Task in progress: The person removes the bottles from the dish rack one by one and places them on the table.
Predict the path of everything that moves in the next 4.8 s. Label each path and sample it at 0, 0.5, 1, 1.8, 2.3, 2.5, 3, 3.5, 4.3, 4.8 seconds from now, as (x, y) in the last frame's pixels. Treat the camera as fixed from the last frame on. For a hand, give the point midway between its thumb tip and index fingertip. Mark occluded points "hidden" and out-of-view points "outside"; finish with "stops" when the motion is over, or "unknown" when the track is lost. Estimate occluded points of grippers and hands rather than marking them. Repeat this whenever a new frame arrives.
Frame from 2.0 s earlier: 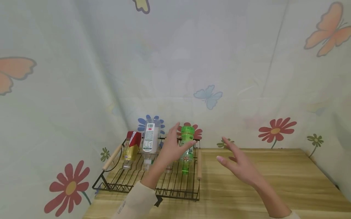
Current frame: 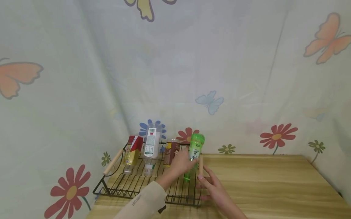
green tea bottle: (194, 153) (194, 153) (193, 151) (194, 147) (196, 144) (196, 141) (202, 142) (216, 152) (218, 153) (218, 154)
left hand: (191, 155) (190, 154) (190, 152) (189, 146) (191, 142) (191, 142) (194, 144) (207, 151) (212, 153) (212, 155)
right hand: (197, 168) (197, 168) (197, 168) (198, 168) (198, 169) (200, 169) (230, 151) (223, 144) (219, 152) (218, 155)

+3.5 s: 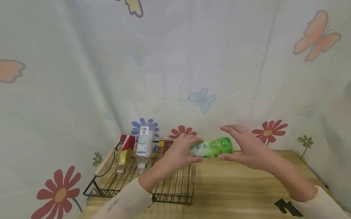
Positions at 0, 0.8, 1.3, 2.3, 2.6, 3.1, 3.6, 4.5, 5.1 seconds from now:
green tea bottle: (207, 150) (211, 151) (210, 152) (221, 152) (234, 141) (266, 129) (285, 126) (302, 142) (301, 152)
left hand: (199, 149) (204, 151) (204, 153) (196, 152) (182, 147) (165, 141) (165, 145) (161, 149) (160, 150)
right hand: (215, 142) (211, 150) (210, 153) (219, 150) (230, 142) (259, 130) (275, 127) (293, 142) (296, 149)

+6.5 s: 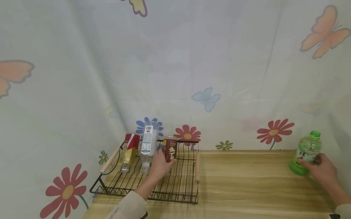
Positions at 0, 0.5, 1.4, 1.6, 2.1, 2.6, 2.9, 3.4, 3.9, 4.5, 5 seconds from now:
brown-label bottle: (170, 152) (170, 152) (176, 150) (179, 150) (186, 151) (202, 150) (205, 151) (207, 152) (207, 155) stops
left hand: (165, 152) (166, 152) (171, 150) (174, 151) (181, 151) (196, 150) (198, 151) (201, 152) (202, 154) stops
right hand: (300, 155) (300, 156) (310, 158) (304, 153) (257, 145) (214, 148) (206, 150) (205, 152) (205, 154) stops

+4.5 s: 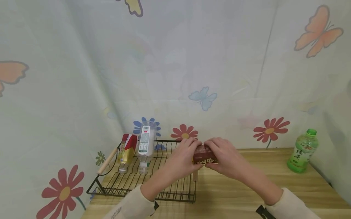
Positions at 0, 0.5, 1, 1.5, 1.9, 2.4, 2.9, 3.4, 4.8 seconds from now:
brown-label bottle: (203, 155) (202, 155) (211, 149) (226, 145) (247, 138) (267, 136) (278, 143) (279, 152) (276, 156)
left hand: (199, 153) (198, 155) (185, 145) (163, 134) (146, 127) (142, 136) (144, 141) (142, 144) (144, 145)
right hand: (200, 154) (201, 155) (209, 148) (224, 145) (242, 139) (262, 135) (271, 142) (274, 148) (273, 153)

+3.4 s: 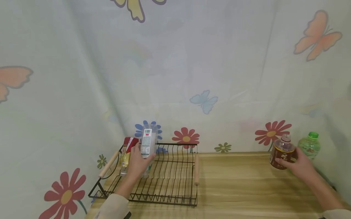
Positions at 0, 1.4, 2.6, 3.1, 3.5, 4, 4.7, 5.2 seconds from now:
brown-label bottle: (282, 154) (278, 159) (278, 159) (276, 159) (282, 158) stops
clear water bottle with white label: (148, 147) (148, 146) (149, 146) (159, 145) (174, 145) (184, 148) (197, 152) (203, 157)
left hand: (144, 147) (145, 148) (145, 147) (154, 145) (166, 147) (175, 150) (188, 152) (195, 156)
right hand: (276, 151) (275, 155) (274, 157) (278, 156) (282, 147) (275, 137) (230, 146) (211, 155)

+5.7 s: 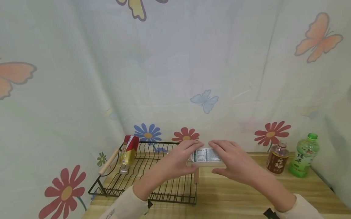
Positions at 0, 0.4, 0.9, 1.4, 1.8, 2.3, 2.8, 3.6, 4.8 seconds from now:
clear water bottle with white label: (202, 156) (202, 158) (204, 158) (204, 159) (205, 159) (210, 151) (223, 138) (244, 133) (256, 150)
left hand: (197, 155) (198, 156) (200, 157) (201, 157) (202, 158) (188, 149) (162, 136) (128, 137) (126, 149)
right hand: (207, 156) (206, 157) (207, 158) (205, 158) (206, 158) (216, 151) (227, 141) (241, 136) (251, 153)

